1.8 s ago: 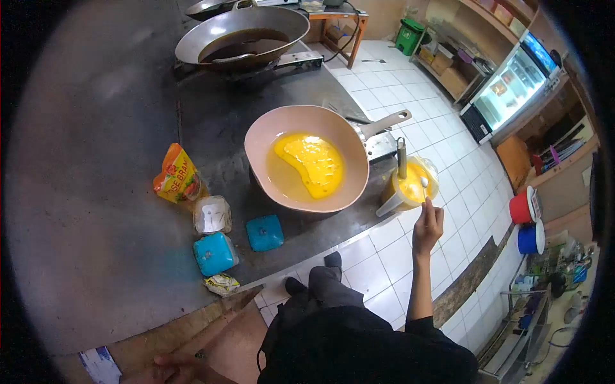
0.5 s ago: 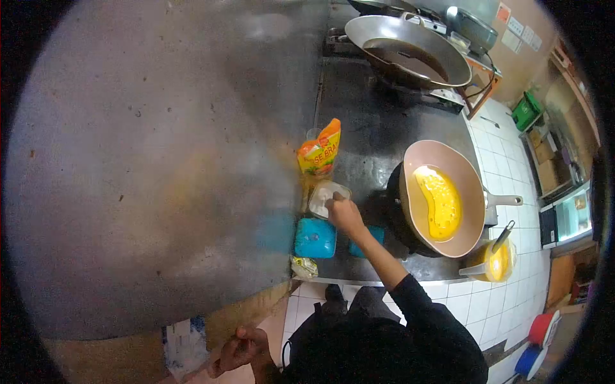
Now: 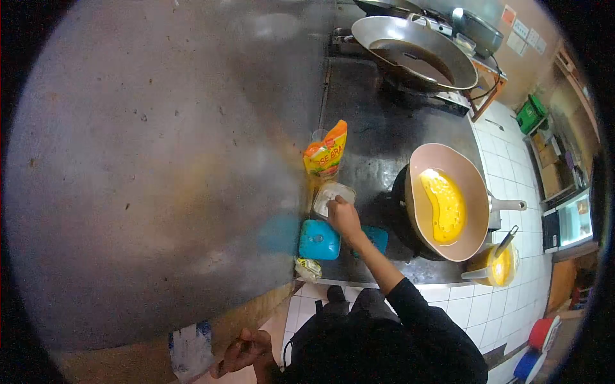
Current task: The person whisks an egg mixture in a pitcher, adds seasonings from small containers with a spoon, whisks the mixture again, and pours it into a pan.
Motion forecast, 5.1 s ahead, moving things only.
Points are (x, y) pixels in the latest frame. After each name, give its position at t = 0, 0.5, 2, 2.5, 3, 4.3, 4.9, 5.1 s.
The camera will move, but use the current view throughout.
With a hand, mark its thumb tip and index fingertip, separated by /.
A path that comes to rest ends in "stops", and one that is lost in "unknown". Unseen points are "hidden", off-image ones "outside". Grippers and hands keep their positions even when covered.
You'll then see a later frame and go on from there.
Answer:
small white spoon: (329, 203) (320, 205) (396, 260) (515, 278) (475, 257) hidden hidden hidden
blue container lid: (376, 239) (376, 239) (376, 239) (376, 239) (376, 239) (318, 201) (332, 205) (332, 205)
left hand: (238, 331)/(235, 346) (238, 332)/(234, 343) (227, 322)/(223, 335) (233, 317)/(224, 329) (229, 324)/(225, 338) (238, 324)/(232, 334) (377, 316)/(371, 327) (406, 326)/(404, 331)
right hand: (332, 208)/(332, 208) (324, 206)/(325, 205) (415, 266)/(412, 271) (511, 291)/(515, 286) (479, 277)/(478, 276) (324, 201)/(329, 188) (468, 292)/(472, 284) (534, 244)/(532, 250)

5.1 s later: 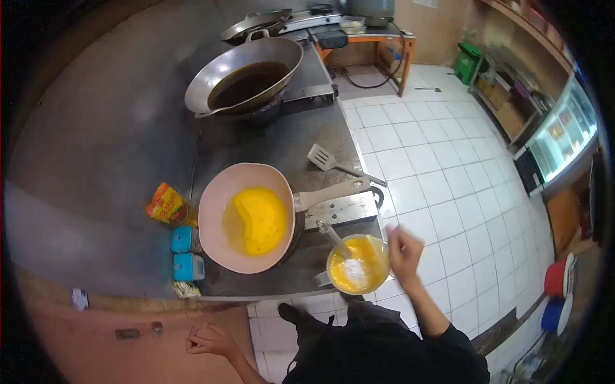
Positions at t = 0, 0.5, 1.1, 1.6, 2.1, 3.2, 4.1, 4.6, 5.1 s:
metal whisk: (336, 241) (336, 241) (336, 241) (336, 241) (336, 241) (336, 241) (336, 241) (355, 263) (397, 279)
left hand: (201, 326)/(197, 330) outside outside outside (356, 322)/(343, 325) (337, 296)/(336, 291) (322, 286)/(333, 282) (322, 288)/(327, 280) (323, 281)/(321, 278)
right hand: (387, 233)/(389, 242) (379, 203)/(382, 207) (380, 211)/(386, 207) (372, 201)/(377, 199) (377, 207)/(381, 207) (369, 195)/(367, 203) (379, 218)/(377, 216) (331, 269)/(350, 259) (397, 282)/(405, 267)

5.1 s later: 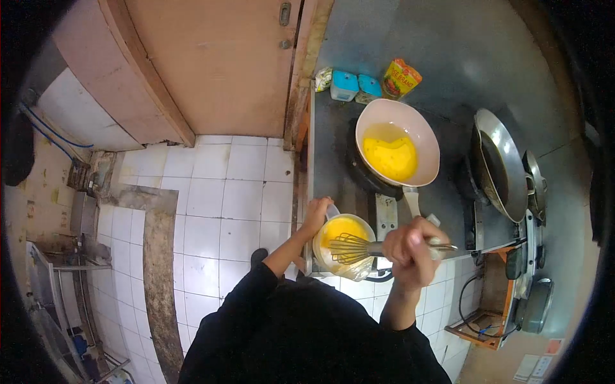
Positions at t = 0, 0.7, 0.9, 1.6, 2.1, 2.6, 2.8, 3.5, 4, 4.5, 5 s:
metal whisk: (382, 250) (350, 221) (346, 221) (344, 225) (351, 224) (350, 225) (362, 226) (368, 214) stops
left hand: (330, 204)/(330, 203) (336, 205)/(332, 211) (332, 196)/(334, 205) (342, 208)/(342, 206) (341, 204)/(339, 211) (341, 206)/(340, 211) (343, 206)/(342, 209) (345, 207)/(348, 204) (339, 207)/(341, 205) (341, 202)/(343, 203) (341, 202)/(344, 200)
right hand: (410, 234)/(411, 249) (335, 206)/(332, 210) (330, 204)/(334, 214) (342, 207)/(342, 214) (346, 202)/(346, 212) (345, 207)/(345, 213) (357, 200)/(359, 208) (364, 196)/(362, 196) (369, 191)/(369, 202) (372, 194)/(373, 199) (372, 190)/(367, 197)

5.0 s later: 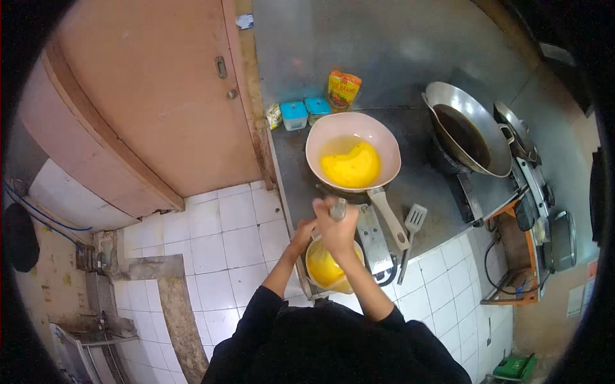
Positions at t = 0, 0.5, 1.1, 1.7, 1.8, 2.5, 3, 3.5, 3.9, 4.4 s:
metal whisk: (333, 228) (330, 229) (324, 228) (332, 223) (325, 236) (328, 238) (326, 237) (332, 236) (376, 238) (342, 256)
right hand: (319, 208)/(318, 215) (315, 211)/(315, 214) (312, 206)/(314, 214) (313, 208)/(315, 209) (309, 220)/(314, 225) (311, 219)/(312, 225) (312, 222)/(313, 226) (320, 218)/(323, 226) (364, 208)/(373, 229) (324, 242)/(334, 249)

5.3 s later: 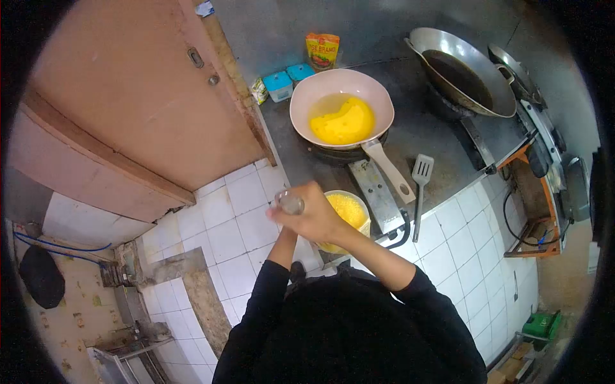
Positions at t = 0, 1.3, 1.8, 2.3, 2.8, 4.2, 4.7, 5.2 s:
metal whisk: (303, 213) (313, 192) (321, 188) (313, 189) (323, 206) (320, 199) stops
left hand: (312, 185)/(317, 188) (318, 177)/(323, 179) (317, 181)/(323, 187) (315, 180)/(322, 187) (316, 183)/(322, 188) (323, 186)/(327, 189) (319, 187)/(324, 183) (326, 186)/(332, 188)
right hand: (269, 212)/(286, 214) (291, 167)/(299, 176) (300, 163)/(307, 174) (294, 167)/(304, 177) (304, 186)/(315, 197) (302, 173)/(312, 190) (296, 178)/(302, 189) (303, 168)/(307, 177)

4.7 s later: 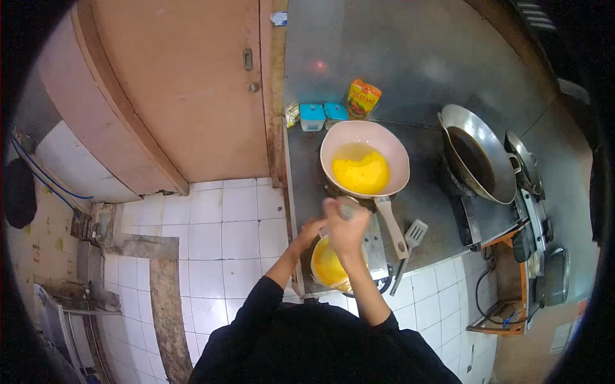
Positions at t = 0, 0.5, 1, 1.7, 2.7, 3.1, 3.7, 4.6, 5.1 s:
metal whisk: (337, 235) (343, 232) (339, 235) (331, 235) (341, 242) (336, 236) (343, 241) (392, 269) (402, 275)
left hand: (324, 223)/(327, 221) (328, 224)/(333, 227) (331, 224)/(329, 226) (331, 222)/(332, 228) (332, 221)/(330, 231) (333, 224)/(331, 233) (332, 220)/(326, 232) (339, 225)/(326, 236) (338, 225)/(328, 236)
right hand: (321, 211)/(323, 222) (334, 205)/(335, 214) (322, 211)/(321, 220) (325, 214)/(328, 223) (333, 216)/(336, 216) (325, 217)/(329, 225) (338, 213)/(340, 217) (460, 246)/(447, 257) (472, 265)/(462, 291)

